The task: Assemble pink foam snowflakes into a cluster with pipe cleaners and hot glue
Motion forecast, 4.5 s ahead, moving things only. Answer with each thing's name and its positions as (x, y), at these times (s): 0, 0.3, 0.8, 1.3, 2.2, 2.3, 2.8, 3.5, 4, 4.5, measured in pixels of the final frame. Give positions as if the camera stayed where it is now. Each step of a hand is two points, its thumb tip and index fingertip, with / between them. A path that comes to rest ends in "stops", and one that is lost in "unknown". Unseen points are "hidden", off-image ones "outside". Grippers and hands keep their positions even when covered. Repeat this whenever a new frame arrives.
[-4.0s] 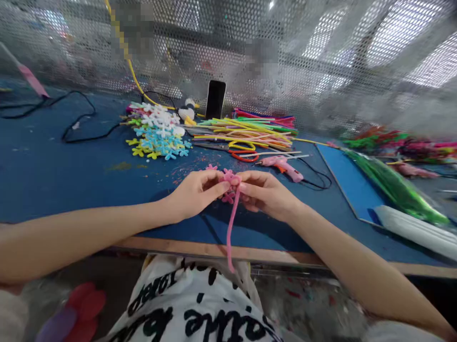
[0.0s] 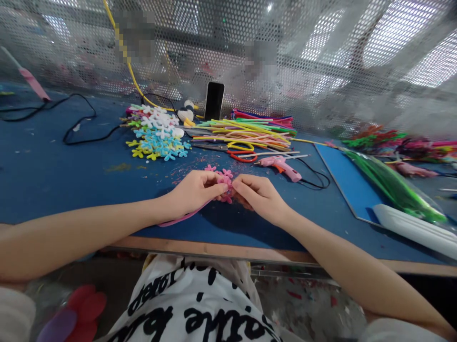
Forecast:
pink pipe cleaner flower with stem: (228, 188) (230, 189) (228, 191) (226, 192) (231, 187) (231, 186) (231, 186) (227, 181) stops
left hand: (228, 187)/(225, 194) (230, 191)/(227, 196) (233, 185)/(229, 185) (230, 182)/(227, 188) (232, 184)/(228, 184) (231, 185)/(227, 184) (228, 191)/(229, 189) (228, 181)/(224, 177) (227, 183)/(229, 177) (223, 181)/(225, 174)
right hand: (233, 182)/(241, 200) (233, 181)/(237, 199) (231, 185)/(238, 196) (225, 191)/(229, 198) (229, 181)/(229, 188) (228, 181)/(230, 188) (230, 183)/(230, 190) (226, 187)/(226, 184) (231, 186)/(226, 185) (235, 182)/(228, 181)

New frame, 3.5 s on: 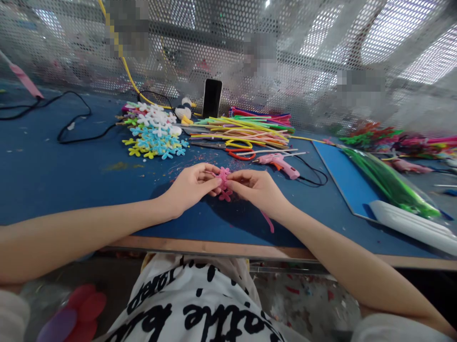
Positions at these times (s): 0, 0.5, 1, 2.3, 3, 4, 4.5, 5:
left hand: (226, 179)/(222, 175) (225, 181)/(227, 175) (221, 179)/(223, 172) (226, 182)/(223, 186) (227, 188)/(222, 194) (225, 185)/(228, 189) (222, 191)/(225, 171) (224, 193)/(232, 178)
right hand: (224, 186)/(224, 182) (229, 184)/(224, 183) (233, 180)/(226, 179) (231, 181)/(225, 181) (227, 189)/(225, 188) (226, 188)/(226, 186) (225, 191)/(228, 192) (226, 190)/(229, 193)

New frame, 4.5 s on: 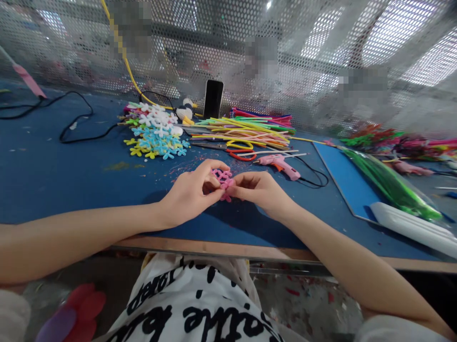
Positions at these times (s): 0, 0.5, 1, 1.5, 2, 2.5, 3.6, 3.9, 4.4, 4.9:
pink pipe cleaner flower with stem: (228, 185) (229, 186) (230, 185) (229, 185) (231, 183) (234, 184) (232, 189) (230, 189) (229, 194) (228, 195)
left hand: (223, 191)/(226, 172) (225, 194)/(233, 178) (232, 187)/(228, 191) (231, 185)/(226, 186) (235, 187)/(228, 189) (233, 187)/(230, 189) (236, 199)/(228, 201) (230, 197)/(224, 198) (222, 197)/(223, 199) (233, 203)/(226, 207)
right hand: (226, 192)/(229, 192) (227, 191)/(230, 193) (228, 191)/(229, 195) (231, 185)/(233, 194) (237, 183)/(233, 188) (248, 185)/(241, 194) (238, 198)/(231, 194) (236, 195)/(228, 195) (225, 199)/(238, 206) (234, 199)/(233, 196)

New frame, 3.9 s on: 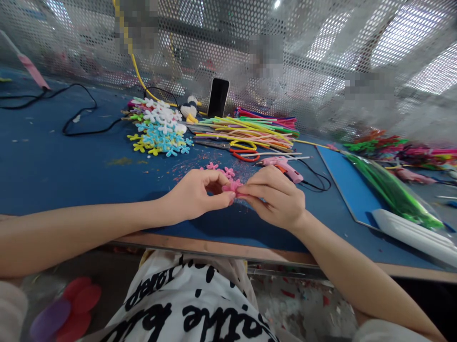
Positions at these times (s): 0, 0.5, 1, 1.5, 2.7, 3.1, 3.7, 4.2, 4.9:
left hand: (234, 197)/(228, 198) (226, 197)/(226, 199) (237, 204)/(229, 207) (230, 200)/(230, 202) (234, 200)/(228, 203) (237, 182)/(230, 183) (235, 187)/(227, 183) (231, 184)/(229, 186) (225, 195)/(225, 196)
right hand: (240, 195)/(232, 196) (228, 199)/(241, 207) (238, 199)/(236, 197) (232, 196)/(242, 210) (240, 197)/(230, 199) (235, 185)/(229, 179) (231, 184)/(230, 185) (229, 191)/(233, 195) (231, 201)/(237, 203)

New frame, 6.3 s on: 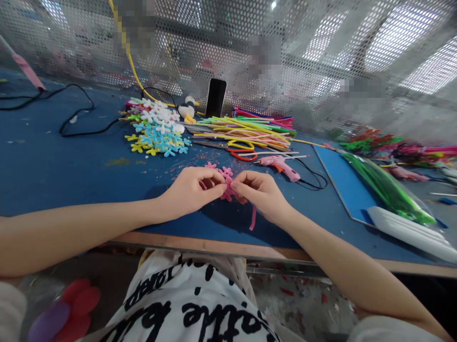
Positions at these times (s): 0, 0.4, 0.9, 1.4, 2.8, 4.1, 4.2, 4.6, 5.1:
left hand: (226, 187)/(225, 191) (227, 183)/(225, 185) (235, 184)/(228, 185) (231, 187)/(225, 188) (232, 189)/(224, 191) (234, 199)/(229, 199) (232, 198)/(228, 200) (225, 198)/(220, 200) (229, 204)/(223, 206)
right hand: (230, 183)/(235, 191) (232, 180)/(233, 187) (227, 185)/(226, 175) (234, 179)/(236, 190) (231, 194)/(230, 183) (235, 194)/(230, 192) (236, 194)/(231, 193) (234, 197)/(230, 198) (237, 201)/(234, 207)

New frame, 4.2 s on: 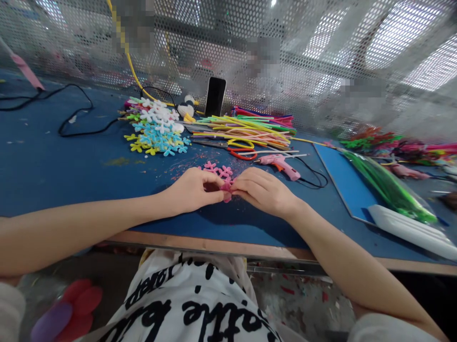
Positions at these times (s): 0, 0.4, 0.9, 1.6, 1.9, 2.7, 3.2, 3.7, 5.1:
pink pipe cleaner flower with stem: (228, 189) (226, 192) (228, 194) (226, 194) (227, 204) (229, 194) (226, 174) stops
left hand: (232, 197)/(227, 199) (224, 197)/(220, 199) (229, 203)/(222, 205) (229, 194)/(222, 199) (232, 206)/(224, 211) (232, 196)/(225, 199) (231, 174)/(226, 176) (229, 179)/(225, 182) (231, 185)/(224, 184)
right hand: (235, 193)/(230, 192) (234, 196)/(229, 197) (237, 200)/(234, 206) (236, 198)/(232, 193) (236, 203)/(234, 205) (236, 183)/(245, 201) (227, 183)/(231, 180) (228, 183)/(231, 191) (230, 178)/(230, 185)

